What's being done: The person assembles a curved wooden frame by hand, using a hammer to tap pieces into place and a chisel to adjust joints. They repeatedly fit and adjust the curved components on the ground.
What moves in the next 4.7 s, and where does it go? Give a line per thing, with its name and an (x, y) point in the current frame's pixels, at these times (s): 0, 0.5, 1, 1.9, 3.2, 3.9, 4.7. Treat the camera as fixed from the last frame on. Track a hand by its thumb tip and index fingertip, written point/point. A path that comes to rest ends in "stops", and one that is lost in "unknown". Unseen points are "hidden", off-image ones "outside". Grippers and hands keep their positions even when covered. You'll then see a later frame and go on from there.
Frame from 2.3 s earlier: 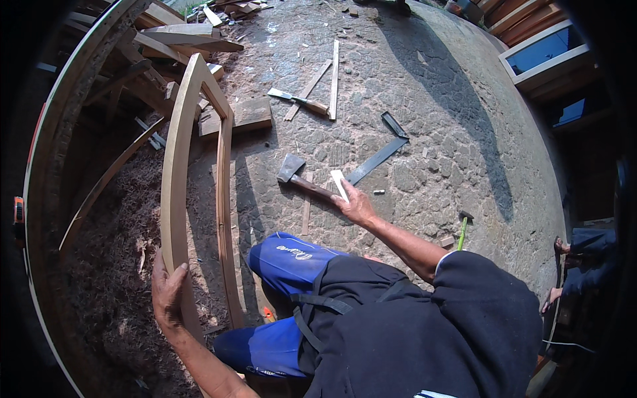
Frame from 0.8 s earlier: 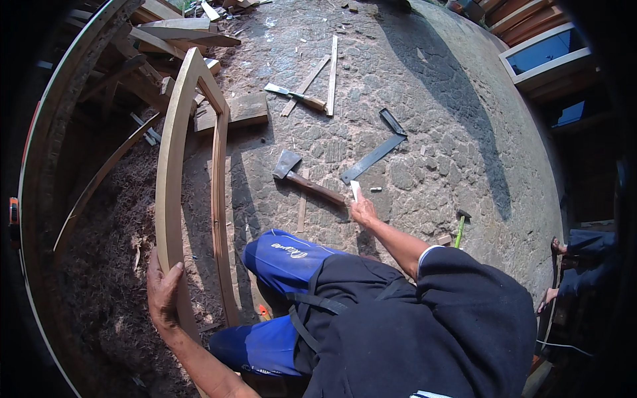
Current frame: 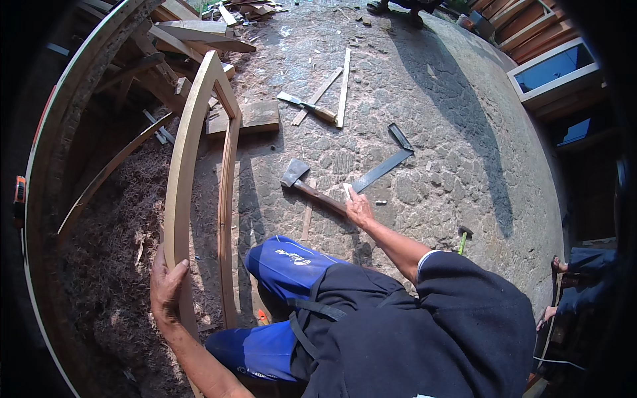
long rectangular wooden frame: (178, 199) (181, 184) (181, 185) (181, 186) (181, 189) (178, 200) (179, 202)
small flat wood piece: (348, 192) (335, 181) (327, 161) (329, 153) (353, 151) (323, 180) (313, 175)
right hand: (347, 201)/(349, 187) (331, 192)/(335, 174) (323, 173)/(329, 155) (326, 165)/(333, 148) (350, 163)/(357, 146) (326, 195)/(323, 176) (315, 191)/(313, 171)

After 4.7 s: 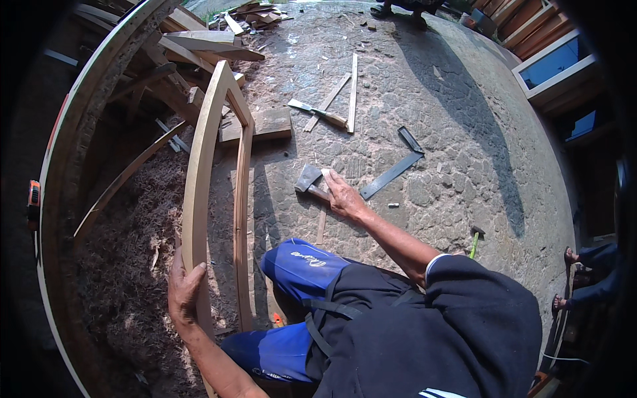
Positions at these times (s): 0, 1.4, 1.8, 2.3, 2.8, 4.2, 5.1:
long rectangular wooden frame: (196, 204) (196, 194) (196, 193) (196, 194) (197, 189) (197, 193) (198, 186)
small flat wood piece: (326, 176) (375, 151) (383, 131) (389, 96) (361, 145) (379, 138) (320, 189)
right hand: (329, 192)/(327, 173) (378, 143)/(381, 137) (378, 136)/(382, 134) (384, 112)/(387, 109) (358, 151)/(361, 146) (377, 138)/(379, 140) (326, 183)/(321, 188)

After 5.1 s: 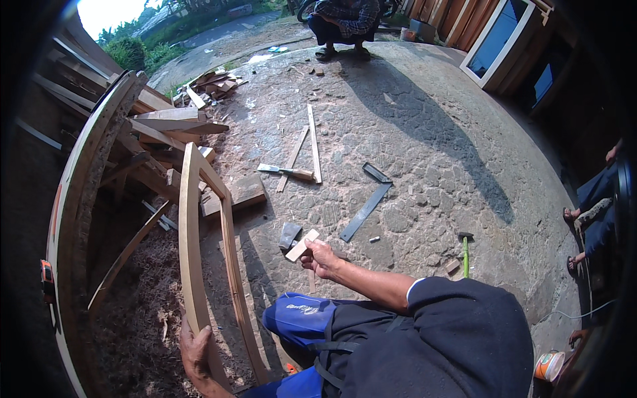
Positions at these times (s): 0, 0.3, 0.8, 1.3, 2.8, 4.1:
small flat wood piece: (302, 246) (316, 200) (348, 146) (284, 309) (308, 230) (359, 187)
right hand: (306, 239)/(303, 244) (318, 196)/(318, 199) (350, 146)/(346, 150) (284, 310)/(283, 308) (302, 228)/(299, 234) (359, 188)/(360, 192)

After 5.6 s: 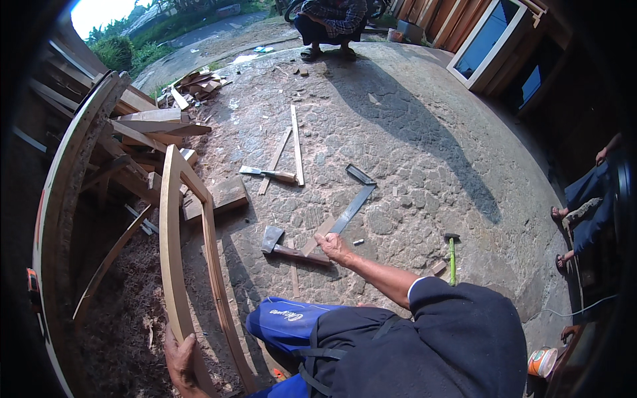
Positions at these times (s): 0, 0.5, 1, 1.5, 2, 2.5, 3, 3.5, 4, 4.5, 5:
long rectangular wooden frame: (172, 271) (173, 270) (174, 273) (176, 272) (182, 276) (182, 278) (182, 277) (179, 277) (177, 278) (179, 297) (216, 391)
small flat wood piece: (318, 237) (325, 295) (328, 296) (328, 296) (328, 296) hidden hidden hidden hidden hidden hidden
hatchet with wooden handle: (288, 252) (288, 252) (288, 252) (284, 259) (270, 260) (222, 238) (209, 229) (212, 233) (207, 237) (214, 271) outside
left hand: (191, 336)/(182, 322) (193, 335)/(185, 322) (193, 335)/(185, 320) (197, 338)/(185, 318) (200, 343)/(188, 322) (200, 345)/(188, 328) (201, 346)/(190, 331) (198, 345)/(188, 328) (197, 347)/(186, 330) (205, 370)/(186, 365) outside
right hand: (315, 237)/(323, 251) (328, 298)/(330, 296) (309, 267)/(302, 252) (305, 271)/(302, 258) (270, 269)/(278, 271) (228, 249)/(231, 244) (211, 238)/(214, 237) (210, 242)/(214, 241) (209, 248)/(212, 247) (236, 285)/(237, 279) (274, 378)/(270, 377)

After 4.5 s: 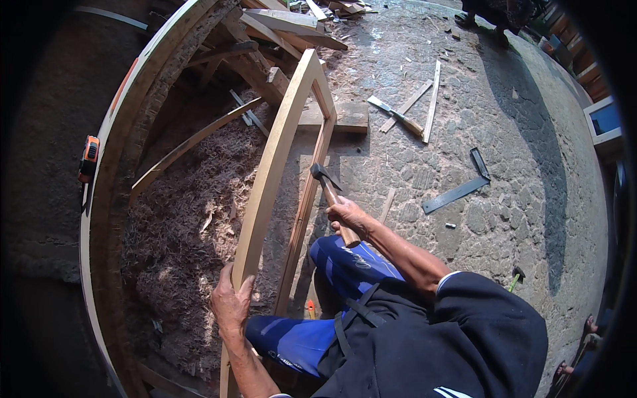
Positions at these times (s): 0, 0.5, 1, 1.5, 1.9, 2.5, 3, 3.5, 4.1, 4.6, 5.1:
long rectangular wooden frame: (263, 199) (247, 299) (235, 324) (229, 346) (229, 351) (228, 346) (230, 344) (235, 342) (233, 337) (232, 337) (237, 327)
hatchet with wooden handle: (331, 197) (297, 310) (280, 382) (258, 397) (254, 397) (269, 395) (276, 390) (265, 395) (265, 395) (256, 395) (259, 391)
left hand: (252, 281)/(236, 267) (228, 396)/(221, 394) outside outside outside outside stops
right hand: (326, 210)/(328, 204) (310, 313)/(305, 309) (286, 380)/(286, 379) (265, 397)/(262, 394) (261, 396)/(261, 395) (274, 396)/(274, 391) (281, 390)/(282, 386) (266, 394)/(268, 391) (270, 396)/(271, 392) (265, 396)/(262, 392) (270, 393)/(265, 386)

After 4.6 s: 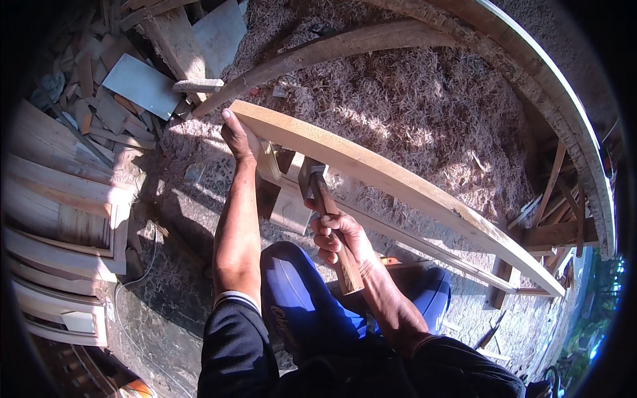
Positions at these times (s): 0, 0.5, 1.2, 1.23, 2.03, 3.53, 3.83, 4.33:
long rectangular wooden frame: (398, 179) (400, 182) (462, 191) (467, 192) (513, 258) (516, 248) (526, 248) (539, 250)
hatchet with wooden handle: (326, 209) (338, 219) (452, 283) (454, 286) (491, 302) (518, 300) (468, 306) (438, 314)
left hand: (220, 109)/(242, 114) (218, 114)/(231, 109) (321, 121)/(299, 89) (350, 138)/(324, 96) (471, 251)/(484, 229) (465, 240)/(479, 218) (475, 240)/(487, 220) (501, 256)/(514, 236)
right hand: (322, 224)/(307, 205) (333, 236)/(321, 213) (444, 287)/(441, 275) (448, 290)/(445, 279) (494, 298)/(491, 296) (522, 293)/(518, 294) (466, 305)/(463, 304) (431, 312)/(435, 316)

